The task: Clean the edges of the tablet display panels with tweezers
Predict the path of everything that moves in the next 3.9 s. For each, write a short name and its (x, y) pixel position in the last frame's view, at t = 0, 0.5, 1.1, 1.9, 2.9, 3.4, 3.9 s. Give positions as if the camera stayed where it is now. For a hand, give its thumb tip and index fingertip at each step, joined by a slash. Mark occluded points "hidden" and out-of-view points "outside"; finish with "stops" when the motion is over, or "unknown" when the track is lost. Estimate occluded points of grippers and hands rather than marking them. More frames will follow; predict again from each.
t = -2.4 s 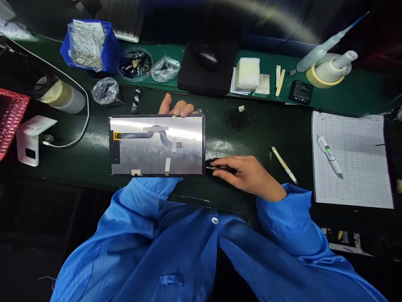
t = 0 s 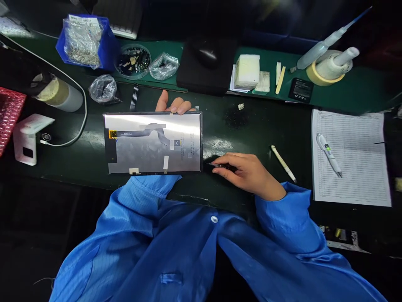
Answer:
tablet display panel: (154, 143) (153, 148) (151, 197) (136, 202) (138, 269) (143, 267) (145, 270)
metal tweezers: (220, 166) (233, 147) (224, 170) (201, 167) (204, 180) stops
long pale wooden stick: (283, 163) (283, 163) (283, 163) (276, 162) (236, 173) (234, 174) (225, 174)
left hand: (166, 93)/(171, 114) (169, 95)/(174, 120) (198, 159)/(222, 167) (206, 171)/(207, 167) (209, 192)/(206, 189) (211, 191)/(207, 191) (209, 189)/(206, 189)
right hand: (213, 170)/(210, 166) (225, 148)/(220, 148) (249, 181)/(232, 173) (277, 164)/(279, 166) (226, 177)/(220, 178) (225, 179)/(219, 180) (218, 179)/(212, 181)

